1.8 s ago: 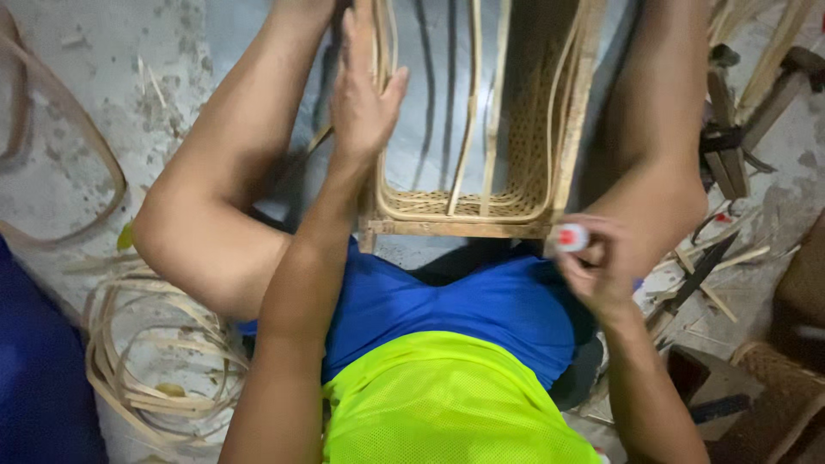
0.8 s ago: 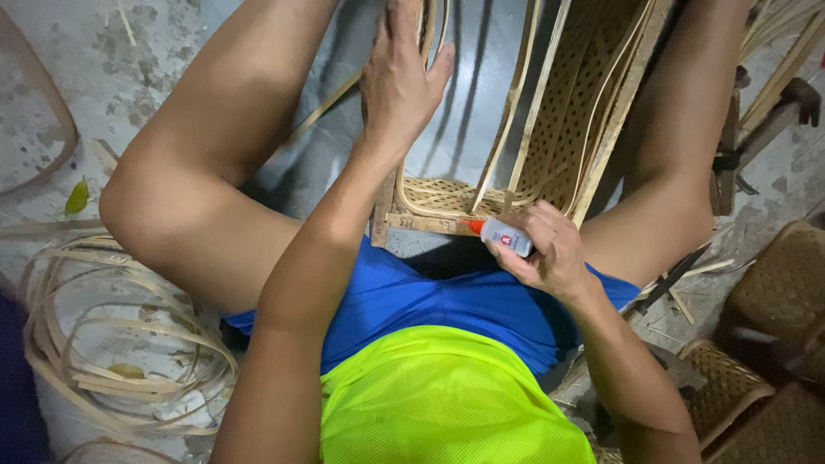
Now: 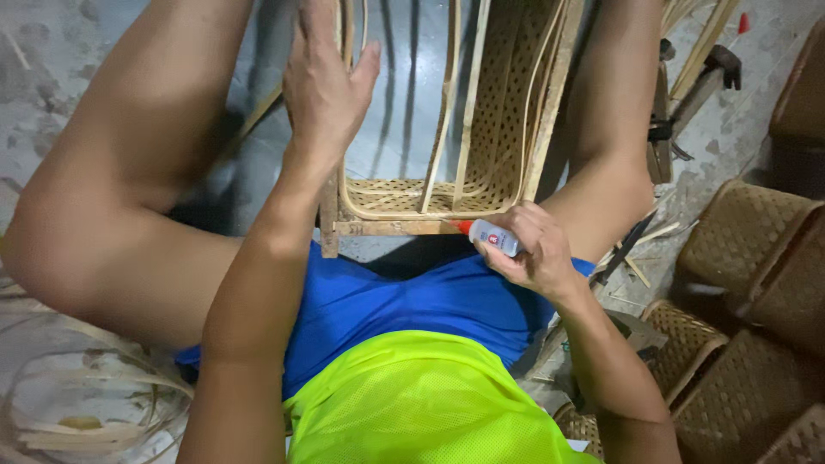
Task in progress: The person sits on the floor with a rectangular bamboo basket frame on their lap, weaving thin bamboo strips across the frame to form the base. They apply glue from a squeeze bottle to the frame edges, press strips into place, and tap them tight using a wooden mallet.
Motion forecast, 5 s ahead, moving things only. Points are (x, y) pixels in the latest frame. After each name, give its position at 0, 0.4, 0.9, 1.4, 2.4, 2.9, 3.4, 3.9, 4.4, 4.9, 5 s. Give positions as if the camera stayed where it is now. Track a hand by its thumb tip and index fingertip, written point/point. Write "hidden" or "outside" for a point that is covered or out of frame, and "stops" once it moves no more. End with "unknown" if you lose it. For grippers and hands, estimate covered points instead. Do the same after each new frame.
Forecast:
woven bamboo basket in wooden frame: (445, 97) (438, 106) (433, 114) (430, 112) (428, 108) (439, 114) (438, 113) (427, 119) (420, 117) (409, 118) (409, 116)
glue bottle with red nozzle: (491, 236) (506, 240) (524, 246) (545, 248) outside outside outside outside outside outside outside
long flat bamboo strip: (472, 90) (469, 94) (462, 98) (461, 97) (456, 110) (465, 122) (463, 119) (460, 123) (457, 122) (451, 123) (449, 121)
left hand: (372, 46)/outside (371, 51)/outside (363, 57)/outside (367, 60)/outside (372, 58)/outside (372, 67)/outside (373, 66)/outside (372, 71)/outside (370, 70)/outside (367, 72)/outside (366, 64)/outside
right hand: (480, 242)/(491, 222) (495, 247)/(504, 228) (513, 248)/(531, 239) (531, 251)/(547, 236) outside outside outside outside outside outside outside

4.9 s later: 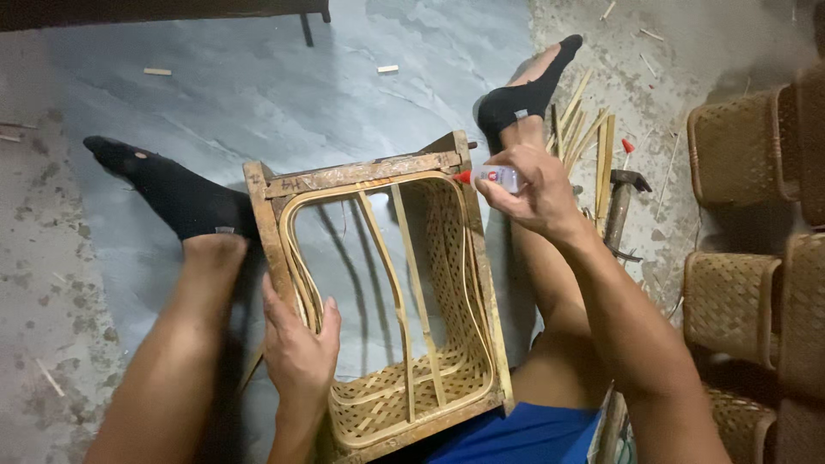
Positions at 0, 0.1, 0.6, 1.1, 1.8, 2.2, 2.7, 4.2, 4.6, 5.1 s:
woven bamboo basket in wooden frame: (380, 303) (379, 302) (324, 280) (362, 264) (386, 245) (396, 230) (391, 178) (349, 299) (371, 291) (394, 299)
glue bottle with red nozzle: (494, 178) (507, 178) (587, 297) (640, 330) (668, 349) stops
long flat bamboo strip: (418, 294) (415, 294) (350, 282) (381, 257) (399, 235) (397, 195) (394, 154) hidden (373, 272) (395, 282)
left hand: (331, 301)/(259, 274) (329, 297)/(258, 268) (272, 281)/(230, 247) (254, 365)/(236, 341) (291, 178)/(286, 166) (300, 133)/(288, 126) (223, 294)/(226, 281) (353, 388)/(348, 364) (397, 402)/(391, 369) (416, 420)/(401, 381)
right hand: (483, 183)/(490, 168) (499, 188)/(499, 169) (580, 311)/(589, 291) (625, 314)/(642, 323) (488, 395)/(477, 388) (455, 274)/(449, 262) (477, 250)/(517, 212) (537, 340)/(547, 322) (604, 339)/(609, 327) (441, 424)/(427, 377)

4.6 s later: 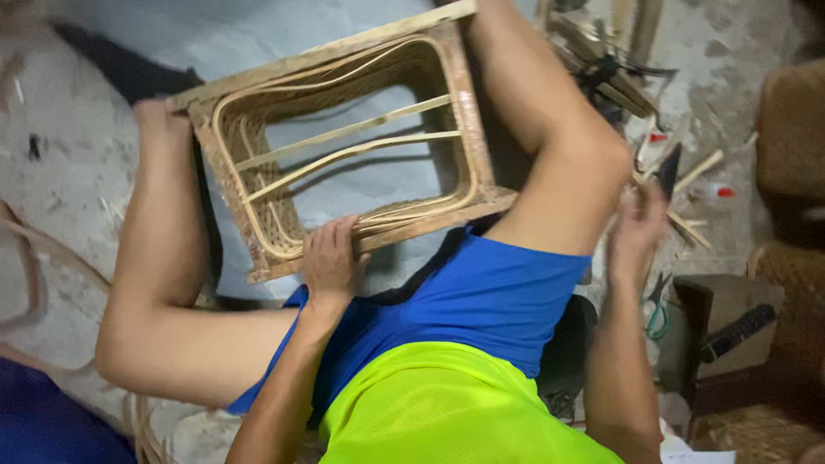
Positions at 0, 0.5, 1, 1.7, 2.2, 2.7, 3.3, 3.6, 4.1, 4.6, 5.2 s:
woven bamboo basket in wooden frame: (342, 148) (372, 160) (388, 179) (331, 159) (341, 146) (353, 135) (355, 140) (359, 142) (363, 139) (379, 124) (395, 65)
long dark flat tapping bar: hidden hidden hidden hidden hidden (554, 172) (572, 179) (585, 169) (581, 184) (567, 151) (351, 184)
long flat bamboo strip: (346, 131) (377, 145) (386, 153) (335, 144) (342, 128) (351, 110) (352, 115) (356, 113) (358, 112) (376, 99) (409, 58)
left hand: (373, 253)/(357, 216) (383, 264)/(364, 225) (382, 262)/(365, 239) (361, 268)/(342, 241) (368, 253)/(355, 227) (381, 241)/(365, 213) (379, 246)/(364, 217) (378, 244)/(365, 216) (381, 244)/(366, 216) (382, 229)/(372, 219) (391, 192)/(388, 182)
right hand: (630, 192)/(640, 178) (402, 263)/(386, 219) (409, 268)/(393, 242) (490, 260)/(493, 218) (671, 213)/(700, 203) (482, 199)/(465, 172) (488, 194)/(472, 172) (508, 192)/(488, 169) (502, 194)/(484, 172) (436, 189)/(431, 158) (231, 264)/(211, 239)

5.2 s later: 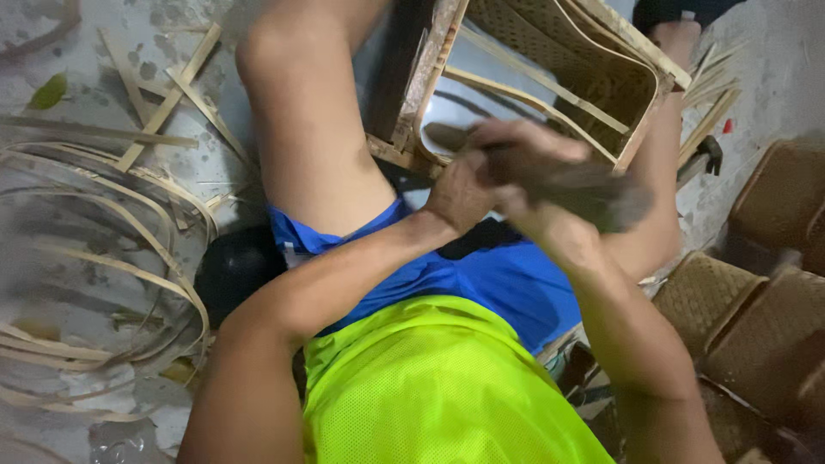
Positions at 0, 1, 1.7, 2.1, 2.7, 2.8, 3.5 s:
woven bamboo basket in wooden frame: (535, 77) (492, 122) (487, 128) (474, 110) (445, 107) (462, 119) (506, 138)
short bamboo strip: hidden hidden hidden (642, 313) (595, 328) (591, 320) (593, 163)
long flat bamboo strip: (541, 80) (505, 109) (502, 115) (484, 117) (460, 102) (477, 109) (509, 117)
left hand: (497, 183)/(498, 173) (453, 228)/(457, 203) (452, 229)/(452, 208) (416, 213)/(415, 207) (399, 217)/(397, 204) (417, 221)/(415, 211) (480, 233)/(478, 217)
right hand: (468, 179)/(469, 142) (595, 286)/(597, 279) (472, 239)/(486, 223) (455, 233)/(458, 221) (586, 280)/(585, 282) (582, 276)/(577, 278) (619, 119)/(635, 100)

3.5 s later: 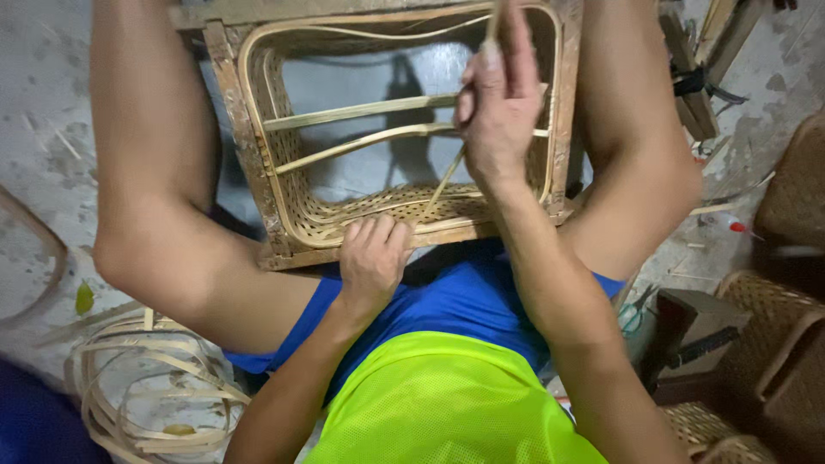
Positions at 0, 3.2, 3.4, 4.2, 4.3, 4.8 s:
woven bamboo basket in wooden frame: (400, 131) (382, 130) (394, 137) (378, 132) (383, 130) (375, 145)
short bamboo strip: (464, 142) (422, 137) (430, 124) (415, 146) (415, 147) (358, 166)
left hand: (417, 246)/(408, 231) (376, 33)/(381, 47) (410, 27)/(400, 30) (400, 26)/(398, 22) (403, 27)/(402, 21) (358, 52)/(334, 51)

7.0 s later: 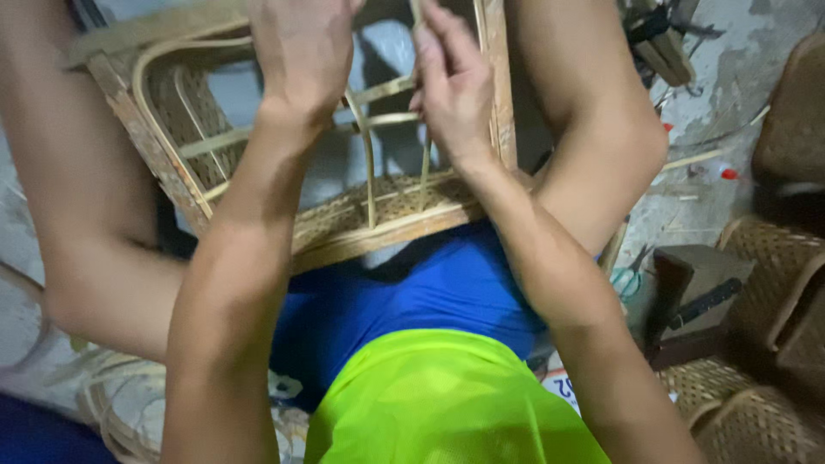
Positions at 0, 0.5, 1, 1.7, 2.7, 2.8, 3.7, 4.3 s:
woven bamboo basket in wooden frame: (316, 122) (315, 120) (314, 117) (315, 112) (321, 117) (321, 117) (327, 113) (347, 112)
short bamboo strip: (366, 142) (364, 141) (362, 141) (353, 109) stops
short bamboo strip: (427, 116) (418, 121) (416, 125) (412, 85) stops
long flat bamboo strip: (338, 106) (338, 106) (334, 103) (329, 100) (316, 97) (318, 99) (331, 95) (342, 93)
right hand: (417, 41)/(418, 2) (390, 40)/(385, 1) (401, 42)/outside (719, 180)/(715, 161) (549, 38)/(546, 17) (531, 35)/(531, 13) (462, 44)/outside (462, 61)/(479, 19)

